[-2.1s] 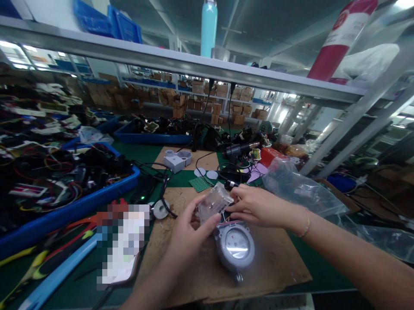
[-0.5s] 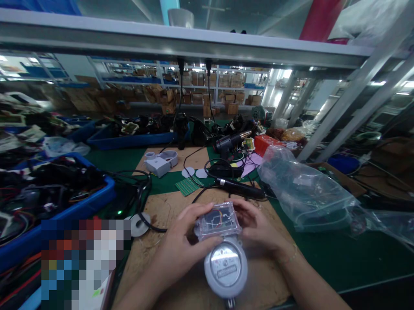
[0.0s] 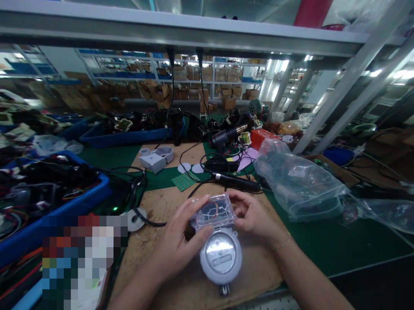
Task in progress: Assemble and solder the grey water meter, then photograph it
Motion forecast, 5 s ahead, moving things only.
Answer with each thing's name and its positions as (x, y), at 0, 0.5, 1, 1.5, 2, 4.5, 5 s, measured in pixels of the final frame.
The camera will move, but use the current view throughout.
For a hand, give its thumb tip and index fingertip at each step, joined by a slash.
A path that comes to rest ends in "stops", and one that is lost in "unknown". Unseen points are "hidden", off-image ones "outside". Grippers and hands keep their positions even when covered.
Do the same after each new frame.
smartphone: (96, 263) (96, 263) (96, 263) (96, 263) (96, 263) (96, 263) (81, 272)
left hand: (208, 226)/(208, 199) (207, 226)/(203, 202) (205, 229)/(202, 205) (204, 231)/(202, 206) (203, 230)/(201, 206) (101, 302)/(45, 289) (85, 296)/(36, 291)

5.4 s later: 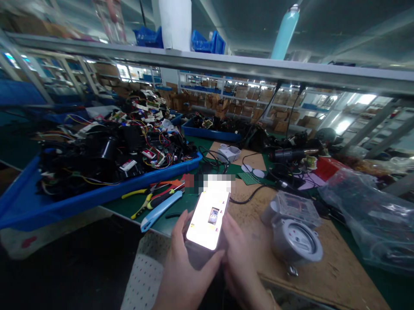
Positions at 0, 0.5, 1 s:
smartphone: (209, 217) (247, 227) (264, 238)
left hand: (214, 242)/(185, 213) (251, 262)/(224, 221) (257, 247)/(246, 232)
right hand: (222, 214)/(211, 209) (271, 242)/(254, 219) (295, 253)/(270, 227)

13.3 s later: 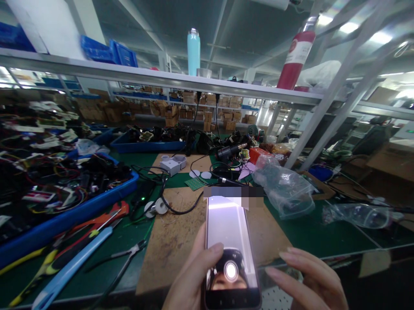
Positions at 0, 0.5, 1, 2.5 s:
left hand: (222, 239)/(217, 216) (222, 236)/(219, 211) (234, 281)/(223, 221) (227, 241)/(215, 214)

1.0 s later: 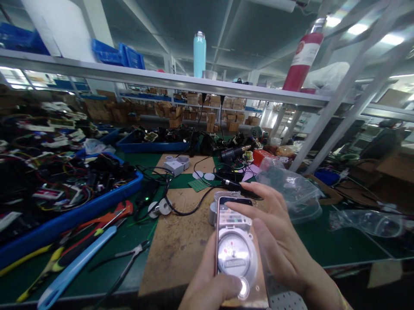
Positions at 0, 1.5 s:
left hand: (239, 288)/(227, 225) (232, 246)/(219, 216)
right hand: (254, 220)/(230, 205) (314, 259)/(299, 240)

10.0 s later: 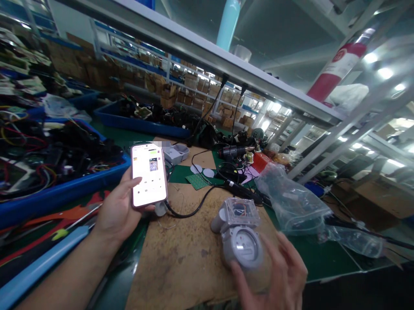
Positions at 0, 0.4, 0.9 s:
grey water meter: (240, 241) (240, 241) (240, 228)
right hand: (237, 251)/(263, 227) (221, 237)/(243, 205) (239, 229)/(251, 201)

